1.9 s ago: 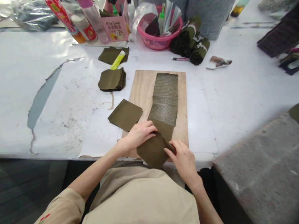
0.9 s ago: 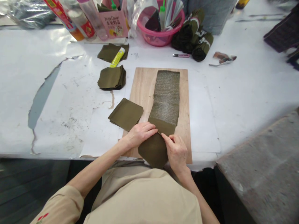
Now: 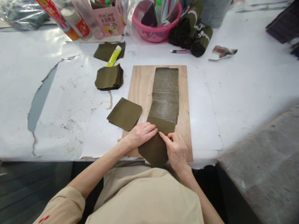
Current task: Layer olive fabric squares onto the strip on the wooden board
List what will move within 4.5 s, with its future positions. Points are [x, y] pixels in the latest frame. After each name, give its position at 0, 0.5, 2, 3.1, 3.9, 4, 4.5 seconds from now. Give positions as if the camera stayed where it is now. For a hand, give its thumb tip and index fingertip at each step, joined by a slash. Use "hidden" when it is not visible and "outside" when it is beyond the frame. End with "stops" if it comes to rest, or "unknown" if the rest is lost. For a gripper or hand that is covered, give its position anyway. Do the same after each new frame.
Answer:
olive fabric square: [154, 149] [154, 149] [157, 149] [159, 150] stops
left hand: [153, 132]/[156, 131] [154, 132]/[156, 131] [154, 138]/[159, 133] [159, 140]/[165, 136] [161, 142]/[168, 139] [161, 142]/[168, 140] [163, 144]/[168, 141]
right hand: [167, 139]/[160, 132] [167, 139]/[160, 133] [170, 141]/[165, 136] [175, 146]/[169, 139] [176, 148]/[171, 141] stops

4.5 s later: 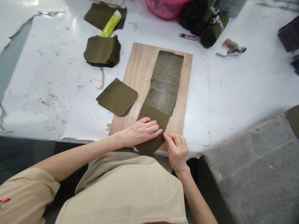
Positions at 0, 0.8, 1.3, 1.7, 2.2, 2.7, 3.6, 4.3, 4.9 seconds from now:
olive fabric square: [150, 141] [151, 141] [151, 142] [151, 140] [149, 140] [148, 141] [146, 136] [148, 124] [149, 123]
left hand: [155, 134]/[161, 131] [155, 133]/[162, 133] [155, 134]/[163, 134] [153, 133]/[160, 133] [152, 133]/[156, 131] [158, 131]/[161, 130] [149, 122]/[149, 124] [110, 89]/[112, 91] [109, 88]/[111, 86]
right hand: [168, 140]/[164, 134] [168, 141]/[164, 135] [171, 143]/[166, 136] [175, 144]/[169, 142] [161, 133]/[163, 132] [160, 132]/[161, 137] [160, 127]/[161, 129] [160, 116]/[162, 115] [161, 114]/[162, 114]

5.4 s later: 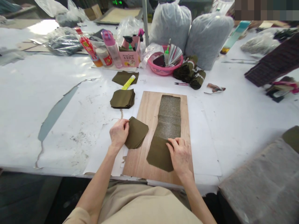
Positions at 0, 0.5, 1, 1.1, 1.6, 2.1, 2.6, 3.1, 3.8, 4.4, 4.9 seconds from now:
olive fabric square: [161, 154] [160, 157] [159, 157] [160, 158] [164, 157] [163, 159] [163, 159] [163, 174] stops
olive fabric square: [136, 132] [136, 132] [136, 132] [136, 132] [136, 132] [137, 131] [134, 133] [141, 136] [156, 152] [158, 148] [159, 149]
left hand: [128, 124]/[129, 123] [126, 127]/[127, 126] [157, 144]/[160, 137] [157, 145]/[159, 139] [156, 144]/[162, 137] [134, 131]/[135, 127] [120, 130]/[121, 132] [143, 140]/[143, 140] [150, 138]/[151, 137] [151, 138]/[149, 141] [152, 140]/[151, 142]
right hand: [170, 144]/[170, 142] [168, 142]/[168, 145] [170, 148]/[168, 148] [170, 148]/[169, 145] [174, 152]/[173, 153] [177, 152]/[175, 151] [178, 154]/[180, 148] [138, 156]/[146, 134] [171, 147]/[166, 141] [171, 142]/[170, 147] [173, 141]/[171, 144]

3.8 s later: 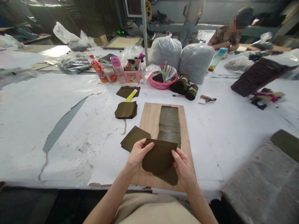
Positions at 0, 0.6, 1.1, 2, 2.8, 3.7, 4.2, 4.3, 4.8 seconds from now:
left hand: [154, 143]/[154, 143] [154, 144]/[152, 147] [156, 145]/[154, 147] [155, 146]/[152, 148] [151, 142]/[154, 146] [156, 148]/[154, 149] [156, 148]/[153, 151] [157, 149]/[154, 150] [157, 150]/[156, 149]
right hand: [173, 151]/[168, 147] [173, 146]/[172, 152] [174, 146]/[172, 149] [172, 147]/[171, 152] [172, 148]/[172, 153] [171, 150]/[171, 154] [166, 150]/[165, 151] stops

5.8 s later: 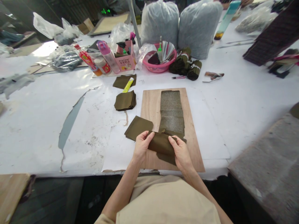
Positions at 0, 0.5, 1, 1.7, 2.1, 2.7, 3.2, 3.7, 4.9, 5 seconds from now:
olive fabric square: [162, 144] [162, 146] [161, 143] [170, 135] [162, 148] [164, 148] [165, 150] [164, 154] [165, 158] [165, 159]
left hand: [155, 133]/[154, 137] [154, 133]/[153, 137] [152, 131]/[152, 137] [165, 149]/[163, 135] [156, 138]/[159, 139] [160, 140]/[162, 140] [159, 141]/[156, 135] [163, 144]/[165, 141] [161, 144]/[161, 146] [161, 144]/[162, 146]
right hand: [170, 137]/[168, 139] [170, 137]/[169, 140] [169, 139]/[167, 137] [163, 146]/[162, 141] [174, 143]/[173, 135] [172, 140]/[173, 134] [170, 142]/[169, 140] [168, 144]/[166, 141] [169, 148]/[167, 147] [170, 147]/[168, 147]

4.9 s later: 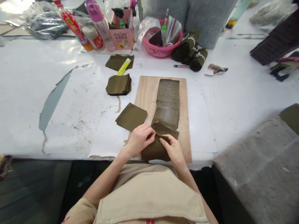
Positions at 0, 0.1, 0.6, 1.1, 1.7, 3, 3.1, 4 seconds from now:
olive fabric square: [156, 148] [156, 148] [155, 149] [155, 150] [153, 152] [152, 154] stops
left hand: [153, 133]/[153, 136] [153, 134]/[154, 136] [159, 136]/[160, 135] [158, 135]/[158, 138] [162, 138]/[161, 140] [155, 140]/[157, 131] [155, 141]/[156, 139] [154, 143]/[155, 141]
right hand: [161, 139]/[159, 138] [162, 138]/[161, 137] [161, 137]/[160, 138] [161, 140]/[161, 144] [159, 141]/[161, 146] [162, 146]/[162, 142] stops

